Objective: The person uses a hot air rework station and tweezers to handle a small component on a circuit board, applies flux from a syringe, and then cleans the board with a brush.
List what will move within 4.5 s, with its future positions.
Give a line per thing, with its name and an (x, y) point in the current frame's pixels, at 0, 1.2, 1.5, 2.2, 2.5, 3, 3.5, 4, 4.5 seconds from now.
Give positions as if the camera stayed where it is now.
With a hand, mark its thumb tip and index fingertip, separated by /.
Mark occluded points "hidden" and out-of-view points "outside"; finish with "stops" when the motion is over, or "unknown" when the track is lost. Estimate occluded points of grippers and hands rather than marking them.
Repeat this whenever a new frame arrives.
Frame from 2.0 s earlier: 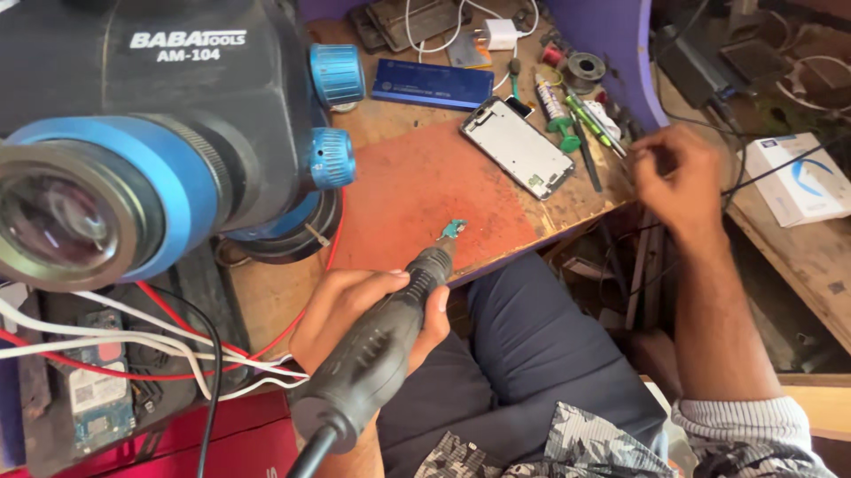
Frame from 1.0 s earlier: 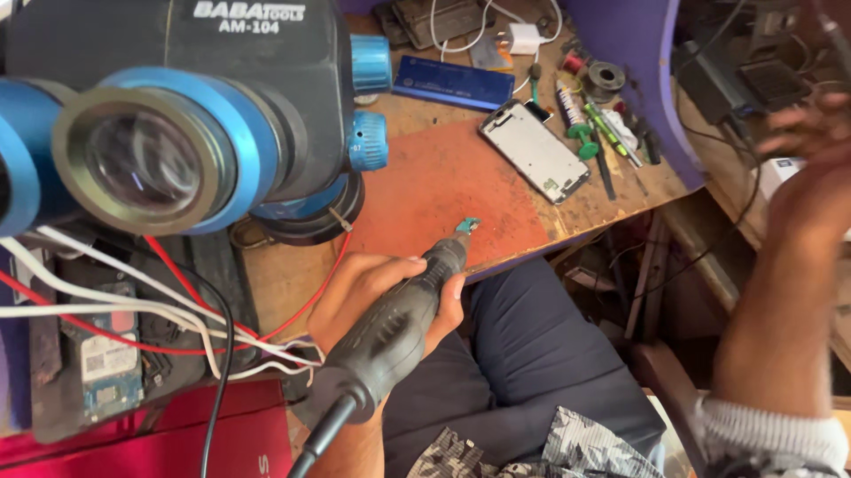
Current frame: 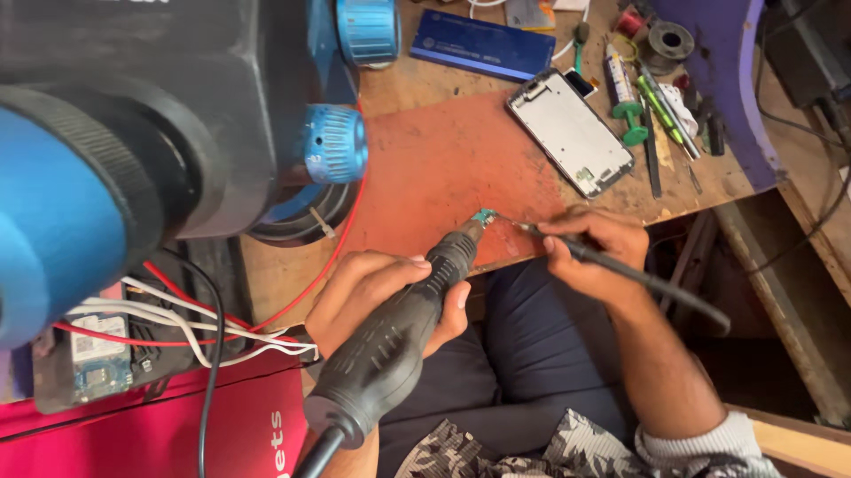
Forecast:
black hot air gun: (388, 340) (415, 327) (408, 331) (413, 326) (412, 325) (414, 326) (419, 328) stops
left hand: (457, 277)/(417, 263) (480, 275)/(445, 260) (473, 273)/(438, 259) (482, 272)/(445, 258) (479, 270)/(442, 255) (478, 265)/(440, 249) (485, 267)/(448, 256) stops

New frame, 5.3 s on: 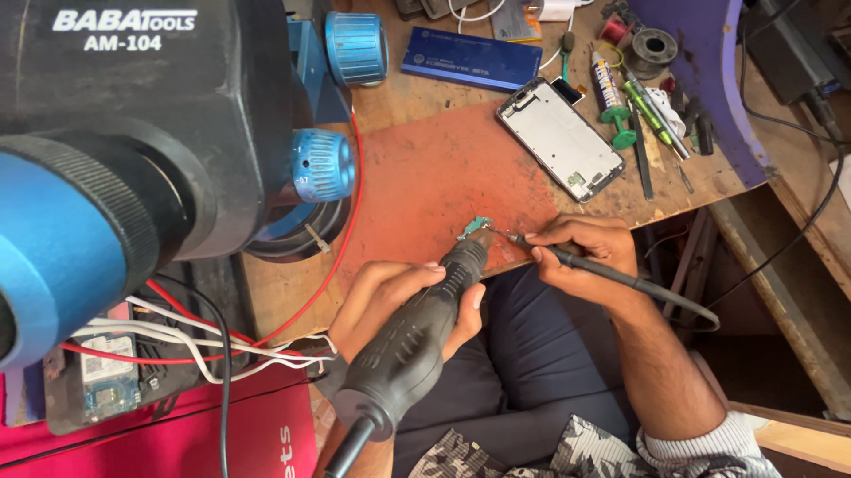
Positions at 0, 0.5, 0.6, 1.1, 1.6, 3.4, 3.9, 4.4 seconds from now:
soldering iron: (585, 264) (585, 264) (586, 264) (583, 265) (583, 265) (543, 238) (550, 235) (564, 235)
right hand: (536, 249)/(533, 239) (536, 250)/(533, 238) (536, 249)/(533, 238) (535, 256)/(532, 242) (535, 257)/(529, 241) (507, 240)/(504, 231) (515, 238)/(510, 227) (523, 236)/(521, 220)

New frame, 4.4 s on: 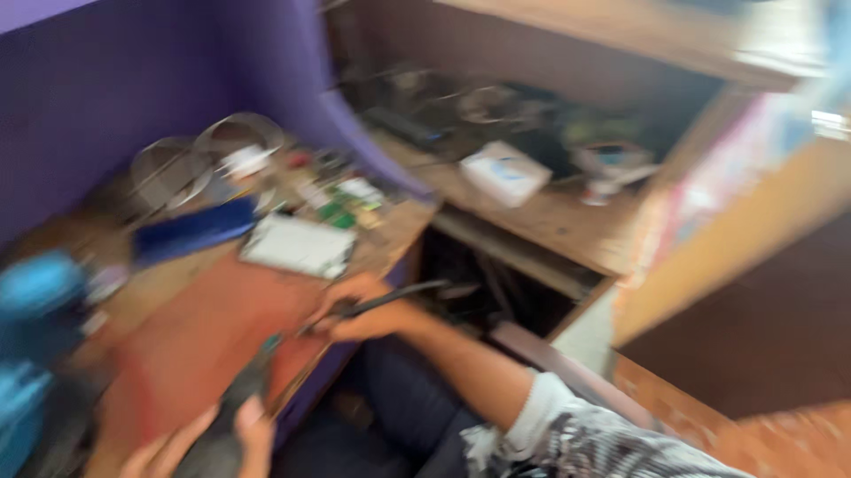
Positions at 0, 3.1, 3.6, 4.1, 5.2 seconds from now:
black hot air gun: hidden hidden (218, 421) outside (215, 439)
soldering iron: (356, 308) (345, 314) (352, 314) (376, 293) (352, 314)
right hand: (326, 330)/(317, 320) (313, 335)/(307, 328) (328, 328)/(321, 320) (330, 313)/(327, 307) (327, 332)/(320, 327)

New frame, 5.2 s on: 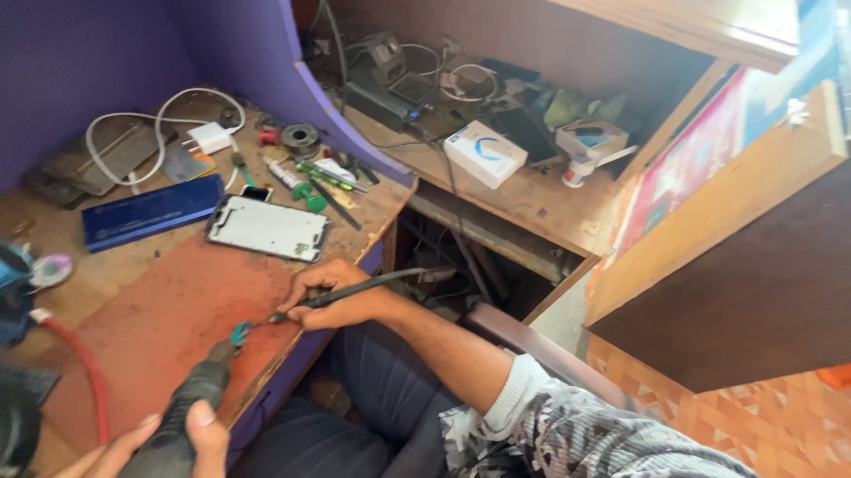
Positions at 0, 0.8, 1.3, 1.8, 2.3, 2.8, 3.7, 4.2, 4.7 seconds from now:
black hot air gun: (179, 425) outside (144, 474) (151, 467) (159, 470) (156, 466) (149, 470) stops
soldering iron: (326, 297) (348, 279) (343, 279) (352, 280) (345, 290) (347, 274) (352, 257) (484, 65) (441, 23)
left hand: (198, 413)/(152, 433) (186, 385)/(132, 406) (186, 383)/(130, 405) (193, 382)/(141, 402) (197, 382)/(144, 404) (196, 382)/(139, 403) (197, 384)/(144, 400) stops
right hand: (300, 315)/(293, 310) (307, 294)/(304, 289) (304, 297)/(296, 291) (312, 300)/(301, 295) (308, 312)/(297, 307) (306, 294)/(297, 288) (315, 262)/(311, 254) (463, 43)/(455, 42) outside/(433, 7)

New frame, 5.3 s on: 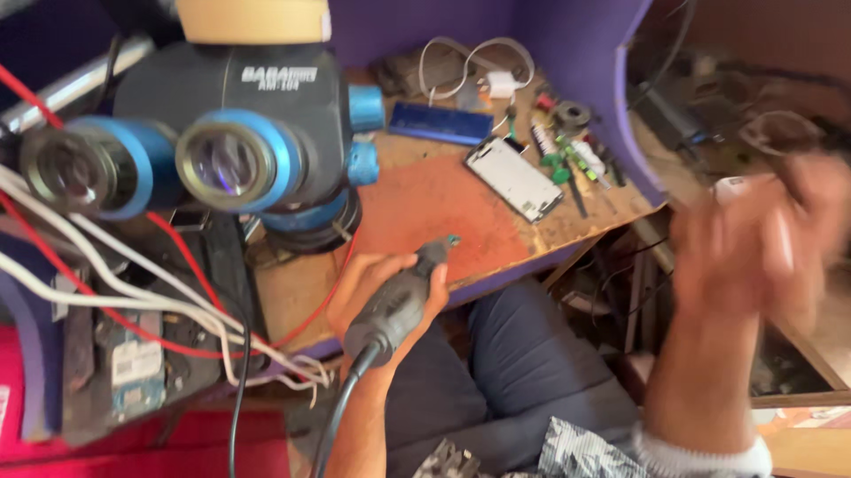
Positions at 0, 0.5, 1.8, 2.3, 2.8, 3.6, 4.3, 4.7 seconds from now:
black tweezers: (576, 193) (576, 193) (576, 193) (576, 193) (576, 193) (506, 216) (497, 244) (502, 240)
right hand: (716, 149)/(686, 159) (589, 320)/(599, 337) (606, 364)/(607, 360) (601, 362)/(608, 361) (560, 199)/(574, 201) (482, 227)/(490, 224) (465, 246)/(470, 229) (467, 244)/(472, 228)

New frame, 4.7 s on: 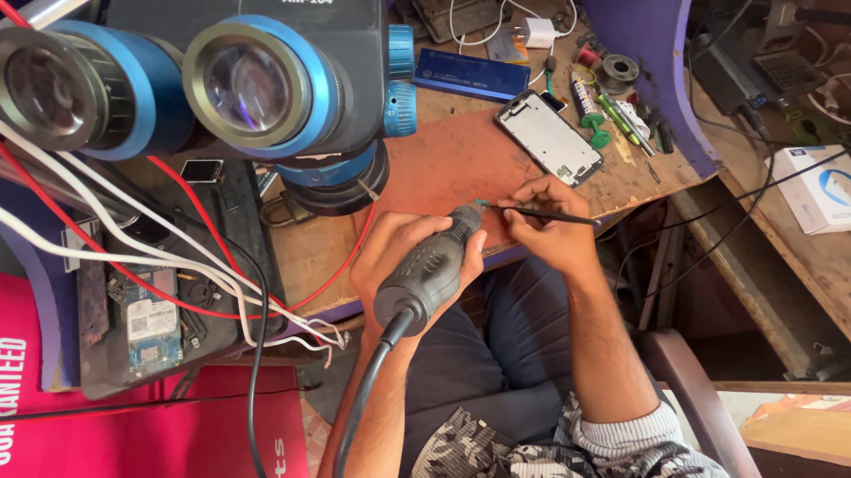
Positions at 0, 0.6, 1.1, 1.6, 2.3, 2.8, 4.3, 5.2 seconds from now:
black hot air gun: (428, 271) (428, 273) (425, 274) (415, 271) (236, 296) hidden hidden hidden
left hand: (478, 236)/(444, 222) (478, 237)/(444, 223) (478, 234)/(442, 222) (482, 243)/(439, 221) (259, 446)/(155, 419) outside outside unknown

